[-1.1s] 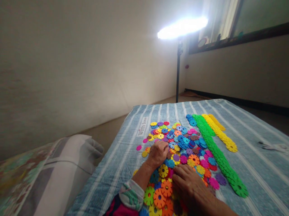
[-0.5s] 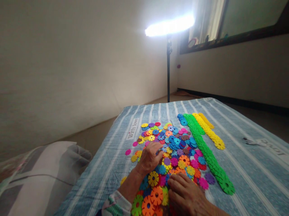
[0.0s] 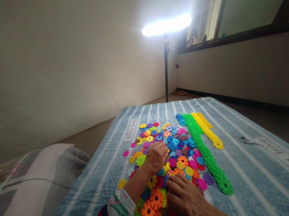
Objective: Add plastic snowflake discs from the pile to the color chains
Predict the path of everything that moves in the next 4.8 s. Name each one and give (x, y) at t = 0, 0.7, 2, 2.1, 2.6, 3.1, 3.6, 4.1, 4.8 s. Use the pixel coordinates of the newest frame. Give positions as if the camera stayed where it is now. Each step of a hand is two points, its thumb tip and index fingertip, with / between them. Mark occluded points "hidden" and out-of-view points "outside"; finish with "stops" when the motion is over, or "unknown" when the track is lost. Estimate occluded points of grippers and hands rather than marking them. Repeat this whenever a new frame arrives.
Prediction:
yellow snowflake disc: hidden (172, 164) hidden hidden (190, 170) (191, 168) (205, 140) (212, 126) (212, 125)
yellow snowflake disc: hidden hidden hidden hidden (175, 161) (179, 163) (183, 155) hidden hidden
left hand: (166, 152)/(168, 153) (171, 163)/(171, 168) (143, 140)/(145, 142) (143, 139)/(145, 142) (173, 157)/(175, 164) (176, 163)/(178, 170) (175, 161)/(177, 165) (157, 143)/(159, 145) (154, 144)/(157, 146)
right hand: (167, 200)/(168, 198) (178, 176)/(173, 167) (179, 177)/(175, 180) (179, 176)/(176, 179) (181, 166)/(179, 166) (180, 165)/(177, 166) (188, 153)/(186, 156) (212, 125)/(211, 126) (212, 127)/(210, 123)

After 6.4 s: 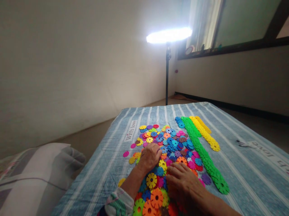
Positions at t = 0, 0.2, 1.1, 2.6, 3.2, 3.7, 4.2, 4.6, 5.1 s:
left hand: (160, 150)/(160, 153) (163, 152)/(163, 153) (158, 151)/(163, 148) (171, 192)/(174, 187) (187, 212)/(190, 203) (182, 210)/(185, 197) (154, 212)/(161, 193) (154, 194)/(158, 180) (161, 191)/(160, 175)
right hand: (166, 188)/(166, 181) (167, 186)/(168, 185) (168, 188)/(168, 189) (175, 196)/(175, 198) outside outside outside outside outside

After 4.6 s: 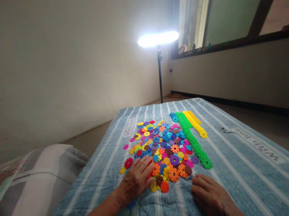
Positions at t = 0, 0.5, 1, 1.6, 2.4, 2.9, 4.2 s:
small yellow snowflake disc: hidden hidden hidden hidden (150, 139) (159, 140) (201, 122)
left hand: (151, 177)/(154, 166) (156, 174)/(156, 162) (145, 185)/(147, 167) (150, 160)/(150, 156) (150, 140)/(149, 139) (159, 140)/(160, 143) (155, 135)/(157, 138)
right hand: (196, 192)/(191, 194) (195, 193)/(194, 201) (180, 181)/(179, 189) (162, 171)/(160, 165) (162, 170)/(161, 169) (161, 168)/(161, 168) (204, 122)/(201, 123)

